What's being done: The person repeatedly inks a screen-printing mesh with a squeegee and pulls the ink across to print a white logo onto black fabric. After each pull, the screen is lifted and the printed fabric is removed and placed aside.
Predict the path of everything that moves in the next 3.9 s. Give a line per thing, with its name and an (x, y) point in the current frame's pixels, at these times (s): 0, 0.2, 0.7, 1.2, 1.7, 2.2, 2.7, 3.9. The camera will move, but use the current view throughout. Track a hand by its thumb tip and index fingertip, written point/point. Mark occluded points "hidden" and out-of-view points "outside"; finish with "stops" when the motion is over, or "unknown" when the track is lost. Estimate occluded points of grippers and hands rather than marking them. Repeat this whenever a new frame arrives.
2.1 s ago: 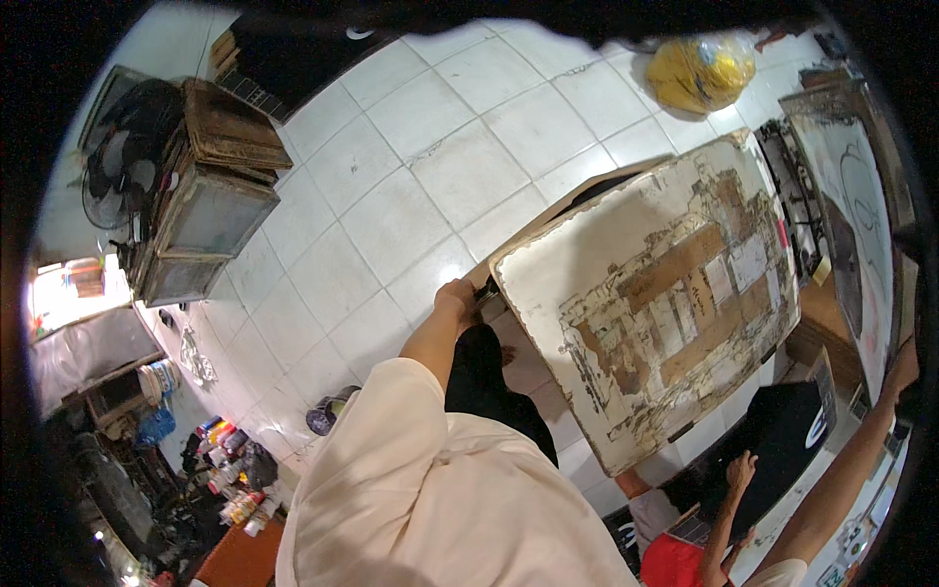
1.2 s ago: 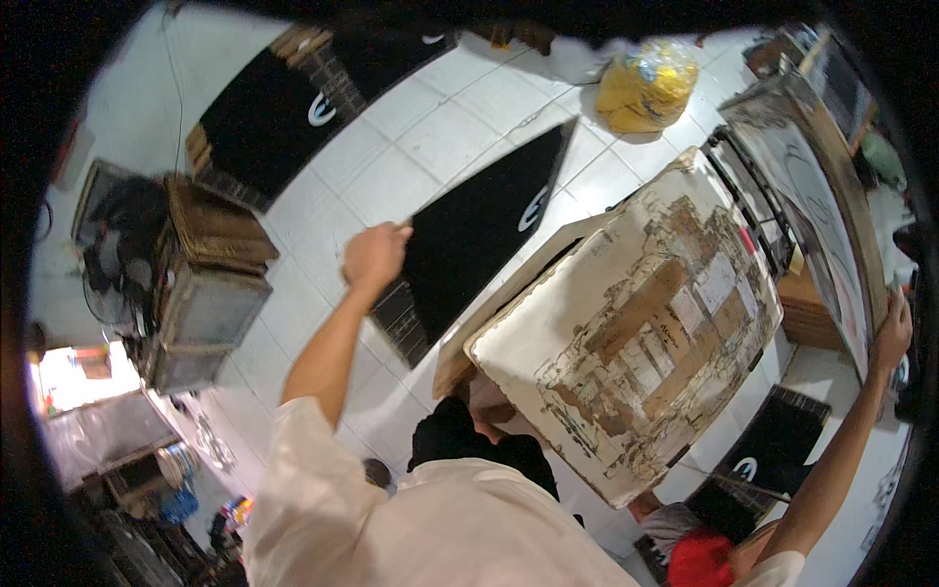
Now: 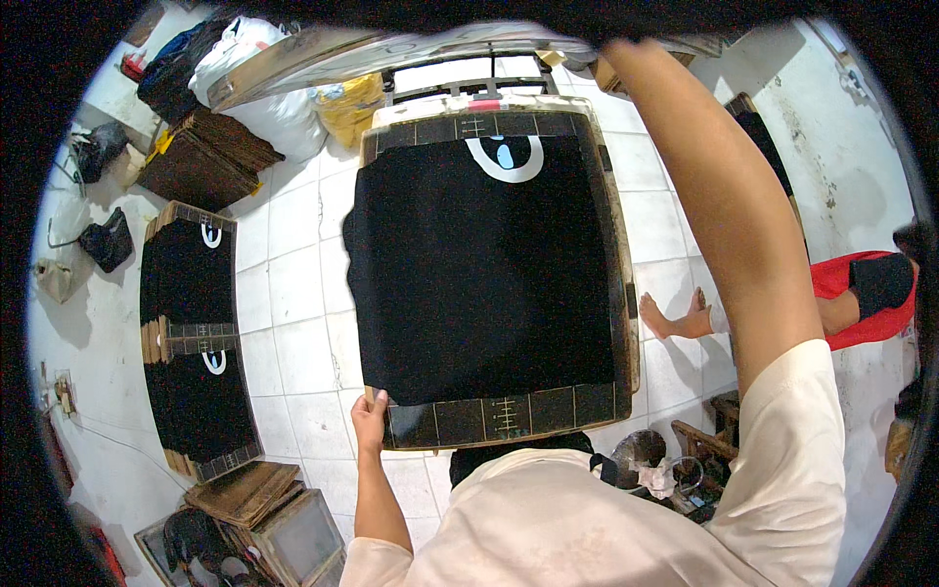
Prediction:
wood-framed printing screen: (448, 53) (442, 51) (436, 30) (438, 77) (479, 195) stops
ink-stained squeegee: hidden hidden hidden (462, 29) (503, 102) (511, 138) (501, 111) (513, 145)
board with black printed fabric: (487, 279) (491, 274) (487, 257) (476, 237) stops
left hand: (382, 394)/(381, 399) (398, 404)/(376, 401) (401, 392)/(376, 391) (356, 267)/(347, 253) (397, 304)/(400, 317) (417, 288)/(371, 260) (418, 288)/(372, 263) (406, 286)/(356, 261)
right hand: outside outside outside (546, 25)/(563, 21) (503, 116)/(499, 85) (519, 136)/(508, 130) (510, 109)/(502, 101) (518, 144)/(509, 139)

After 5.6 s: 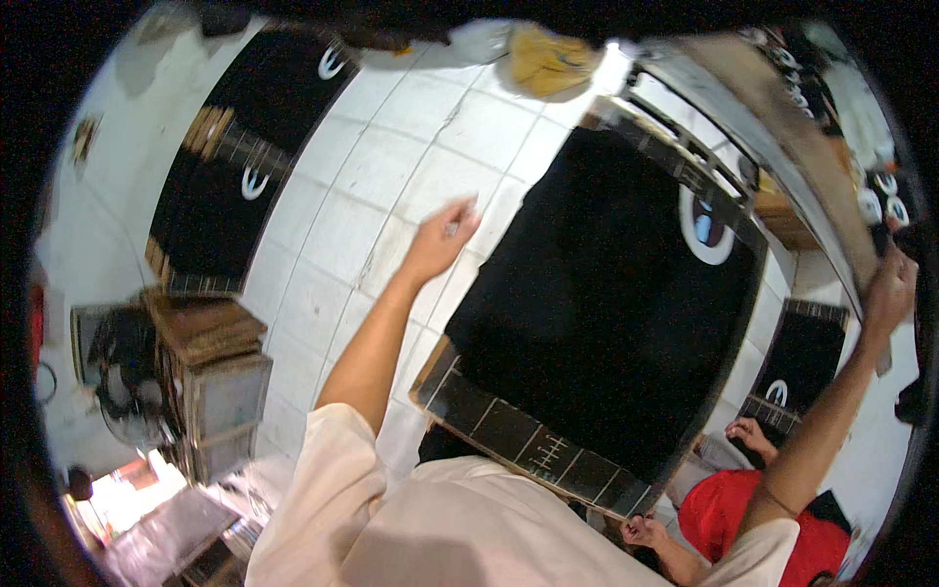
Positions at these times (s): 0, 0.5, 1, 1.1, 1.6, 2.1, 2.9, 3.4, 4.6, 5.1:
wood-framed printing screen: (778, 154) (780, 140) (782, 129) (782, 127) (783, 148) (792, 173) (793, 153) (782, 145) (649, 243) (647, 241)
ink-stained squeegee: hidden hidden hidden hidden hidden hidden hidden hidden (702, 257) (713, 208)
board with black printed fabric: hidden (500, 296) (490, 285) (481, 283) (313, 280) (570, 326) (636, 321) (682, 325) stops
left hand: (474, 231)/(470, 211) (447, 404)/(444, 403) (446, 397)/(437, 396) (436, 377)/(429, 384) (119, 298)/(127, 315) (322, 338)/(324, 361) (452, 373)/(427, 351) (502, 318)/(466, 299) (551, 293)/(531, 230) (549, 293)/(526, 233)

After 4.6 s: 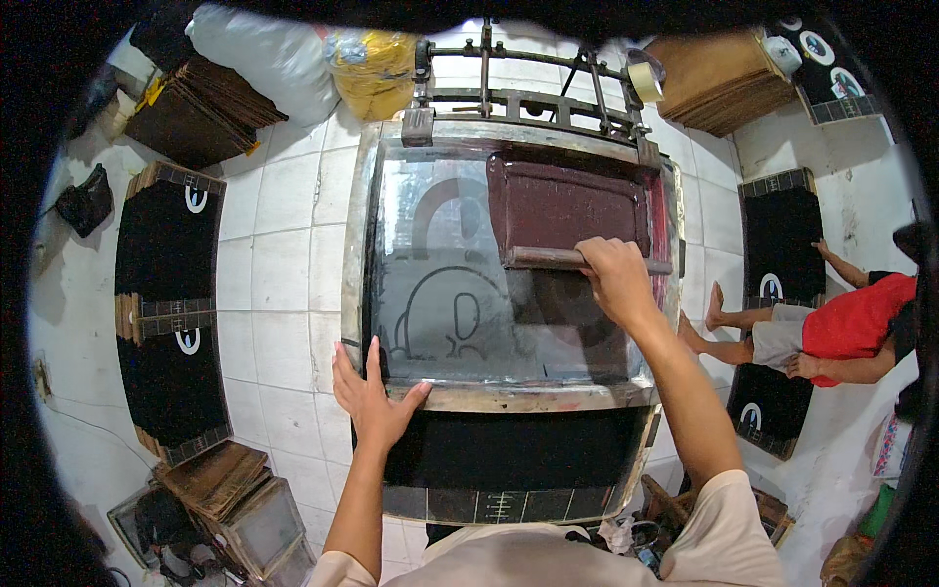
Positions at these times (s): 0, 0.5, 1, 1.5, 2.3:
ink-stained squeegee: (584, 260) (579, 183) (585, 217) (583, 194) (574, 173)
left hand: (426, 387)/(374, 340) (424, 389)/(372, 343) (423, 389)/(372, 345) (419, 392)/(365, 344) (362, 371)/(352, 373)
right hand: (595, 259)/(586, 252) (589, 186)/(577, 174) (591, 221)/(578, 209) (588, 198)/(577, 188) (585, 185)/(575, 166)

